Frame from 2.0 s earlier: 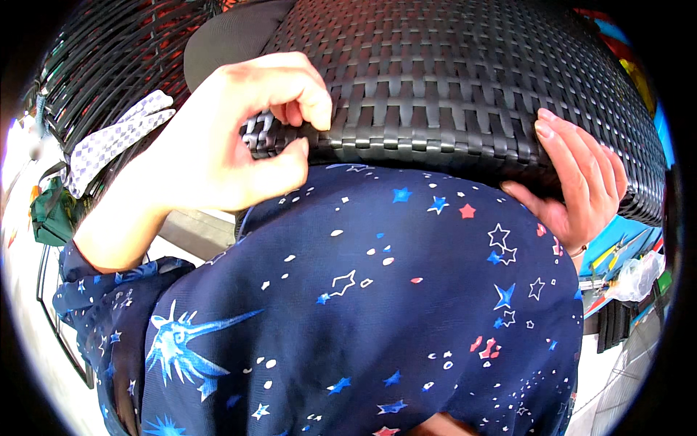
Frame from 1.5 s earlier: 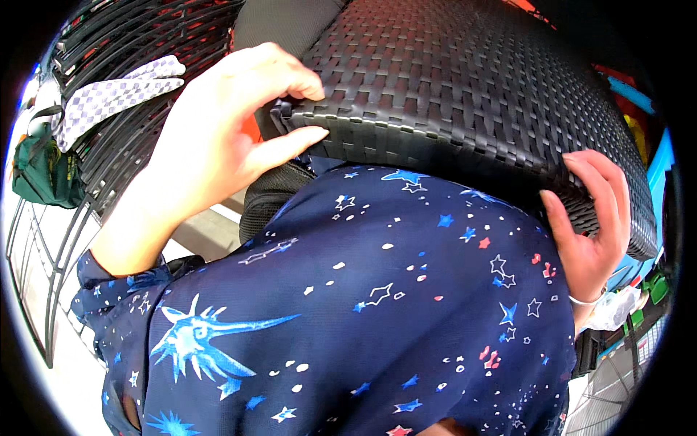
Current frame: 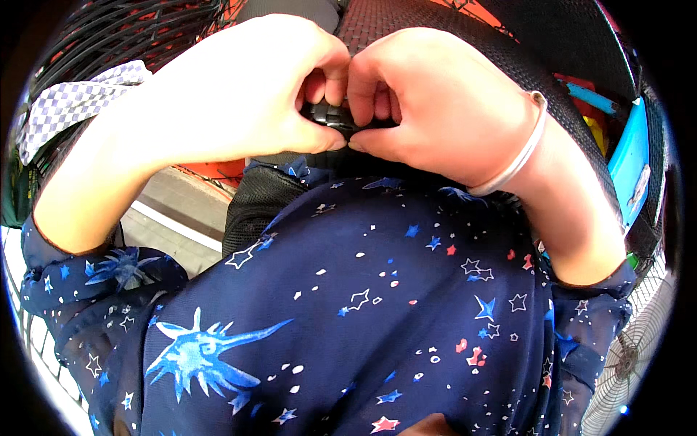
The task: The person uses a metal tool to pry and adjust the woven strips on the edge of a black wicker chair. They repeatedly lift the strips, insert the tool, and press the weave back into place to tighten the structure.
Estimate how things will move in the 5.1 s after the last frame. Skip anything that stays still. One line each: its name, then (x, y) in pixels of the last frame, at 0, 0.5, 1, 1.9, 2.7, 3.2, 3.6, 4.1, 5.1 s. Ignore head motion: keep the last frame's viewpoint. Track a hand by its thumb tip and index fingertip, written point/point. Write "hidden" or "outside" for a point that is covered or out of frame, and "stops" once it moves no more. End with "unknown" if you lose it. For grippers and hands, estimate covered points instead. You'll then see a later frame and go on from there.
black woven wicker chair panel: (501, 52) (431, 28) (461, 108) (487, 133) (572, 115) (494, 63) (478, 20) outside outside
left hand: (314, 130)/(322, 88) (352, 149)/(347, 108) (401, 152)/(394, 110) (390, 180)/(408, 139) (320, 30)/outside outside outside outside outside
right hand: (374, 136)/(376, 104) (404, 136)/(397, 94) (449, 134)/(441, 95) (539, 177)/(531, 164) (549, 151)/(579, 136) (578, 236)/(574, 241) (609, 243)/(607, 246) unknown

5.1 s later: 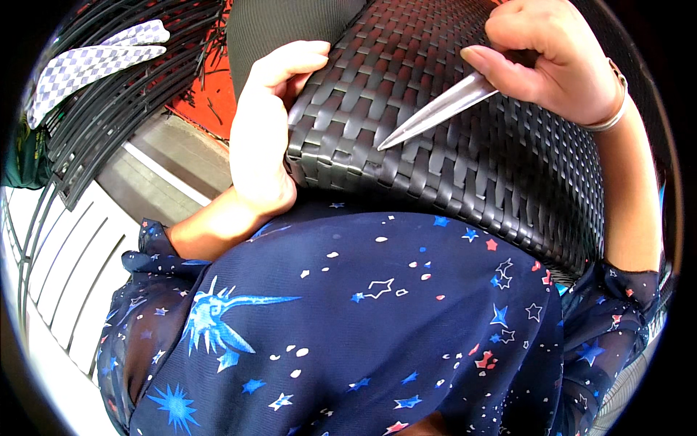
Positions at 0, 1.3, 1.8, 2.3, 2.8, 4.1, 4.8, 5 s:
black woven wicker chair panel: (457, 131) (448, 116) (465, 96) (478, 78) (479, 56) (490, 99) (512, 84) (550, 114)
pointed metal prying tool: (452, 104) (457, 152) (469, 136) (473, 107) (461, 80) (456, 60) (571, 145) (647, 202)
left hand: (269, 104)/(317, 54) (273, 130)/(316, 69) (319, 160)/(346, 122) (316, 130)/(345, 88) (306, 106)/(325, 67) (333, 99)/(363, 43) (335, 116)/(386, 78) (361, 102)/(421, 41)
right hand: (469, 66)/(530, 72) (519, 129)/(573, 143) (530, 141)/(583, 166) (513, 103)/(566, 132) (506, 78)/(570, 106) (498, 65)/(561, 80) (598, 159)/(619, 190) (647, 222)/(636, 219)

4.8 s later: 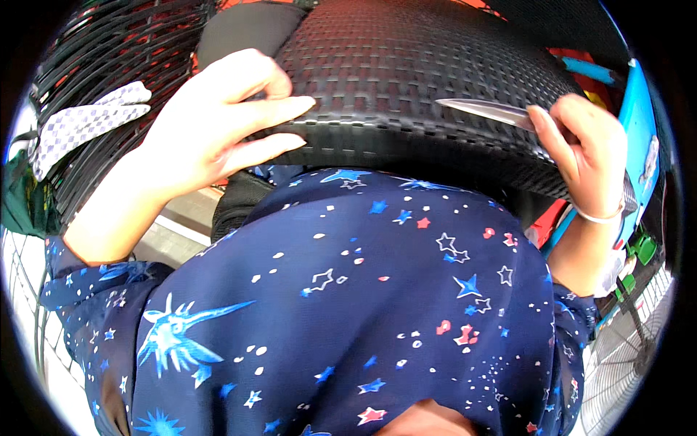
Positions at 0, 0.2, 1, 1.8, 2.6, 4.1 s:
black woven wicker chair panel: (419, 76) (460, 88) (491, 115) (536, 128) (556, 127) (471, 112)
pointed metal prying tool: (501, 113) (602, 135) (632, 221) (626, 231) (621, 238) hidden
left hand: (279, 144)/(310, 101) (296, 126)/(329, 64) (401, 150)/(425, 123) (377, 164)/(417, 126) (506, 193)/(548, 149) (229, 105)/(249, 69)
right hand: (529, 114)/(564, 134) (609, 153)/(598, 158) (634, 222)/(607, 198) (626, 233)/(599, 199) (627, 233)/(603, 217) (587, 200)/(603, 186)

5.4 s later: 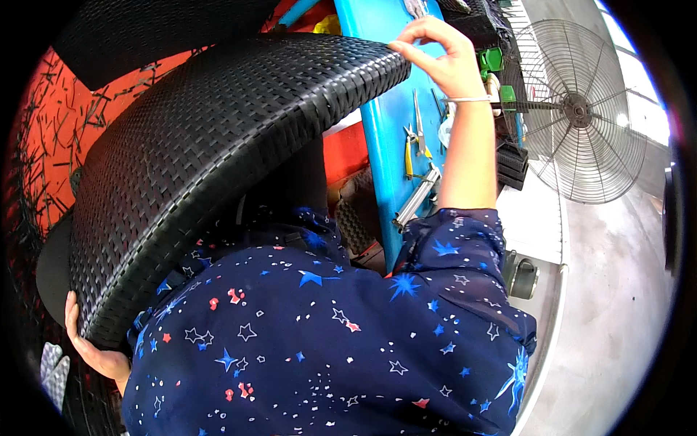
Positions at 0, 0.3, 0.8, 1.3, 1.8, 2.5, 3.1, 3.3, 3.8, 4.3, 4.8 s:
black woven wicker chair panel: (196, 142) (202, 136) (219, 128) (225, 122) (220, 126) (198, 144) (192, 152) (189, 153) (180, 168) (169, 179) (154, 212)
right hand: (394, 47)/(399, 40) (382, 68)/(376, 57) (392, 61)/(383, 47) (391, 73)/(382, 56) (391, 71)/(383, 57) (345, 89)/(361, 65) (327, 64)/(339, 69) (322, 66)/(333, 68) (313, 68)/(325, 79) (311, 69)/(321, 78) (279, 118)/(273, 104)

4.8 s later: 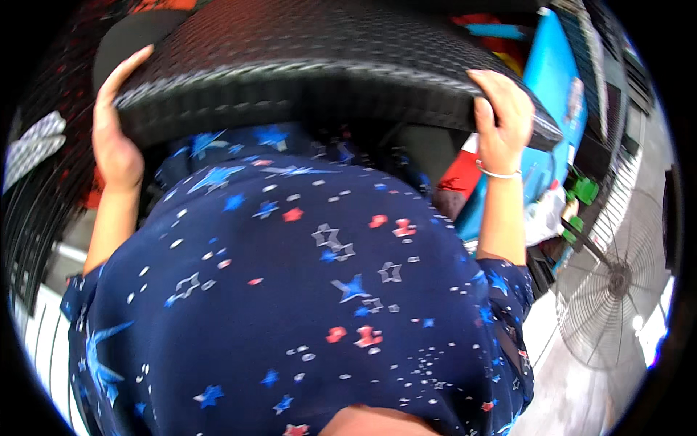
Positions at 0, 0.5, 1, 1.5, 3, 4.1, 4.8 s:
black woven wicker chair panel: (327, 54) (287, 49) (269, 45) (314, 38) outside outside outside
left hand: (104, 109)/(137, 63) (101, 101)/(142, 49) (131, 101)/(145, 70) (179, 96)/(169, 63) unknown
right hand: (471, 92)/(474, 79) (436, 101)/(454, 62) (423, 87)/(438, 58) (559, 157)/(565, 167) (514, 18)/(534, 35) (529, 94)/(522, 44) (573, 74)/(561, 10)

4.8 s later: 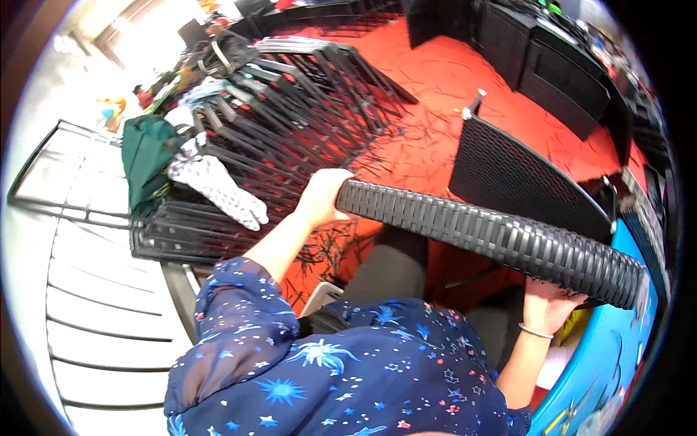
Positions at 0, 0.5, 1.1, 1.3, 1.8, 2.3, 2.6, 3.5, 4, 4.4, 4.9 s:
black woven wicker chair panel: (490, 234) (489, 155) (468, 166) (439, 146) (419, 146) (433, 136) (421, 138) (391, 193) (395, 226) (406, 220) (401, 204)
left hand: (352, 216)/(352, 175) (409, 212)/(397, 138) (342, 139)/(310, 89) (308, 138)/(283, 98) (287, 121)/(270, 95) (319, 90)/(296, 61) (328, 104)/(305, 74) (268, 254)/(266, 200) (292, 292)/(289, 265) (285, 291)/(279, 261) (234, 252)/(230, 229)
right hand: (588, 290)/(579, 252) (491, 182)/(461, 174) (414, 212)/(396, 179) (427, 253)/(422, 226) (594, 381)/(582, 373) unknown

